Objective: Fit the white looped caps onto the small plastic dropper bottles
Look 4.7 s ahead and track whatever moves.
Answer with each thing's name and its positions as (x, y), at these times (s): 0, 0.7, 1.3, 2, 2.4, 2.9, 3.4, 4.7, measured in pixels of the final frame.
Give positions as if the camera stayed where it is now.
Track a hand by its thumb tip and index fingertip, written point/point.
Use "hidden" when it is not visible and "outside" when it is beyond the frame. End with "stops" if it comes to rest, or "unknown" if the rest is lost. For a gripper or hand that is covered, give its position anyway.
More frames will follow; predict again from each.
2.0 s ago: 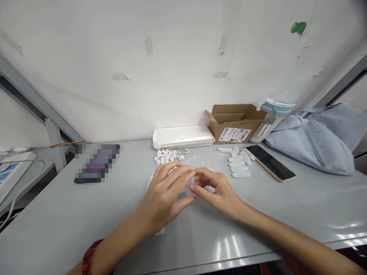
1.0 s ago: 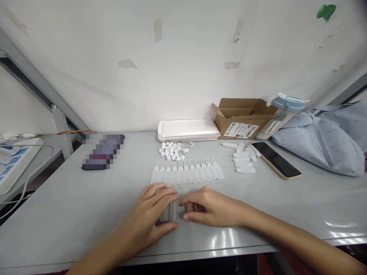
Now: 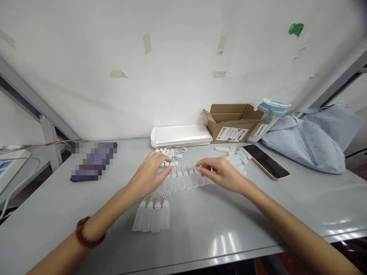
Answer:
small translucent dropper bottle: (222, 149) (224, 148) (212, 157) (189, 172) (191, 173) (191, 176) (194, 179) (186, 199)
white looped cap: hidden (183, 145) (172, 158) (183, 165) (186, 168) (187, 171) (187, 173) (187, 184)
left hand: (171, 164)/(172, 164) (185, 147)/(185, 150) (170, 160)/(171, 160) (179, 171)/(185, 171) (182, 174)/(189, 170) (187, 173)/(187, 175) (187, 173)/(191, 174) (187, 206)/(192, 185)
right hand: (198, 168)/(195, 170) (224, 151)/(220, 148) (205, 158)/(202, 151) (192, 179)/(186, 162) (192, 178)/(188, 167) (194, 180)/(189, 172) (190, 184)/(190, 172) (191, 184)/(189, 186)

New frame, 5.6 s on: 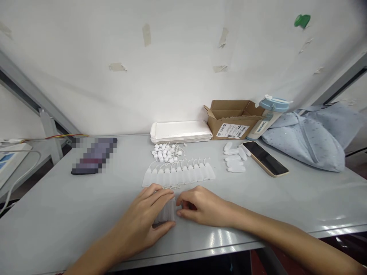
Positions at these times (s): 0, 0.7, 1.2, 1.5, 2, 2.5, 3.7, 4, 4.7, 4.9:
small translucent dropper bottle: (242, 154) (242, 154) (242, 154) (242, 154) (242, 154) (244, 154) (190, 161) (187, 164) (184, 168) (184, 168)
white looped cap: hidden hidden hidden (179, 148) (174, 141) (156, 141) (178, 157) (177, 161) (181, 162) (181, 161)
left hand: (170, 217)/(178, 198) (171, 218)/(176, 195) (174, 149)/(177, 148) (174, 149)/(181, 149) (173, 142)/(178, 139) (158, 144)/(161, 138) (177, 156)/(180, 153) (178, 158)/(182, 157) (182, 157)/(189, 161) (182, 157)/(191, 160)
right hand: (180, 214)/(178, 213) (180, 214)/(178, 210) (206, 154)/(204, 155) (235, 138)/(228, 137) (245, 142)/(239, 139) (243, 146)/(240, 142) (195, 165)/(198, 163) (192, 168)/(196, 167) (186, 176)/(185, 163) (186, 176)/(183, 159)

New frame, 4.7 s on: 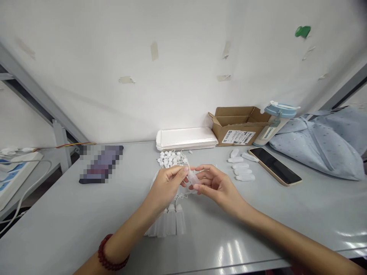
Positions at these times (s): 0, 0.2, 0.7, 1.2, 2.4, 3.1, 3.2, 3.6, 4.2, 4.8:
small translucent dropper bottle: (193, 179) (193, 179) (196, 180) (201, 183) (203, 186) (197, 232) (195, 233) (191, 223) (193, 221) (193, 221)
white looped cap: (189, 171) (189, 170) (192, 171) (196, 175) (204, 175) (197, 214) (196, 215) (192, 209) stops
left hand: (190, 167)/(197, 170) (190, 167)/(199, 169) (192, 170)/(196, 171) (196, 175)/(197, 176) (205, 194)/(209, 176) (199, 240)/(198, 218) (198, 241)/(198, 224) (194, 227)/(195, 213) (193, 224)/(192, 207) (181, 155)/(186, 156)
right hand: (195, 187)/(193, 172) (195, 187)/(190, 168) (196, 187)/(191, 170) (199, 188)/(196, 173) (200, 181)/(204, 178) (198, 221)/(201, 224) (198, 223)/(200, 227) (196, 218)/(195, 216) (199, 204)/(201, 205) (245, 149)/(236, 149)

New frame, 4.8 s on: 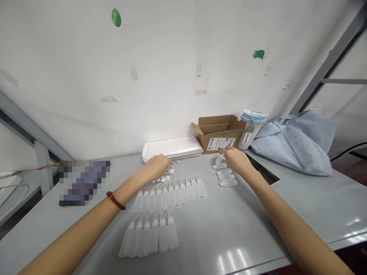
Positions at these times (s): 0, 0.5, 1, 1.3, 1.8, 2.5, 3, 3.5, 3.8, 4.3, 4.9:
small translucent dropper bottle: hidden hidden (227, 159) (222, 147) (178, 178) (178, 180) (179, 184) (179, 188) (177, 189) (178, 219) (179, 234)
white looped cap: hidden hidden (164, 160) (168, 161) (166, 173) (169, 177) (171, 180) (176, 186) (180, 182) (178, 203) (177, 210)
left hand: (167, 166)/(172, 166) (169, 163)/(169, 168) (167, 162)/(168, 165) (169, 161)/(168, 165) (164, 173)/(166, 173) (168, 177)/(171, 179) (172, 180)/(175, 179) (176, 186)/(179, 186) (176, 194)/(180, 181) (181, 224)/(183, 201) (178, 240)/(185, 221)
right hand: (227, 156)/(220, 155) (233, 155)/(225, 154) (231, 161)/(226, 158) (219, 151)/(214, 144) (181, 182)/(185, 175) (179, 185)/(185, 181) (179, 191)/(186, 188) (180, 195)/(174, 181) (179, 189)/(177, 182) (179, 206)/(182, 211) (187, 230)/(195, 237)

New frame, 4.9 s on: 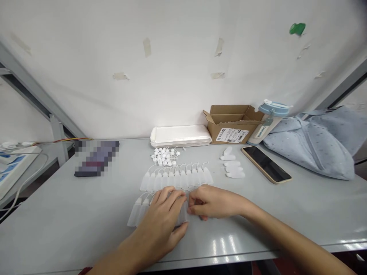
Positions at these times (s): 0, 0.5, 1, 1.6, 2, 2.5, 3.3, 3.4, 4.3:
small translucent dropper bottle: (228, 151) (228, 151) (228, 151) (228, 150) (227, 144) (188, 171) (189, 172) (188, 172) (192, 174)
white looped cap: hidden hidden hidden (170, 150) (168, 160) (179, 170) (182, 170) (182, 170) (189, 165)
left hand: (182, 218)/(190, 203) (185, 212)/(187, 194) (172, 155)/(176, 157) (172, 149)/(174, 153) (170, 159)/(170, 161) (179, 169)/(180, 172) (182, 171)/(181, 171) (182, 171)/(181, 170) (185, 177)/(186, 172)
right hand: (192, 211)/(199, 218) (191, 210)/(199, 214) (214, 156)/(217, 163) (235, 151)/(224, 149) (233, 146)/(226, 143) (193, 173)/(185, 168) (190, 177)/(184, 169) (190, 178)/(184, 168) (189, 170)/(184, 168)

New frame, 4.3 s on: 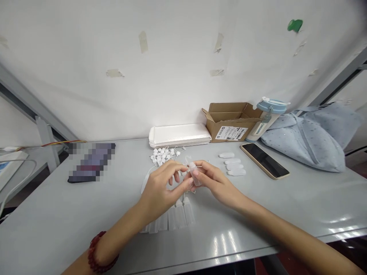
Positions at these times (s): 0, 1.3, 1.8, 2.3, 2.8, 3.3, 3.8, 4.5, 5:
small translucent dropper bottle: (196, 176) (202, 216) (198, 214) (196, 214) stops
white looped cap: (192, 166) (202, 202) (198, 199) (195, 199) stops
small translucent dropper bottle: (227, 155) (227, 155) (227, 155) (227, 155) (227, 155) (227, 155) (227, 155) (226, 155) (193, 169)
white looped cap: hidden hidden hidden hidden hidden hidden hidden (168, 148) (175, 163)
left hand: (189, 179)/(190, 173) (205, 226)/(205, 210) (199, 224)/(196, 209) (198, 224)/(198, 205) (199, 212)/(198, 185) (167, 159)/(169, 160) (182, 148)/(183, 151) (169, 148)/(172, 148) (178, 161)/(175, 161)
right hand: (193, 172)/(187, 170) (204, 205)/(212, 215) (205, 208)/(209, 214) (208, 204)/(215, 207) (214, 207)/(229, 205) (227, 162)/(233, 171) (234, 152)/(226, 151) (226, 156)/(222, 154) (195, 173)/(191, 165)

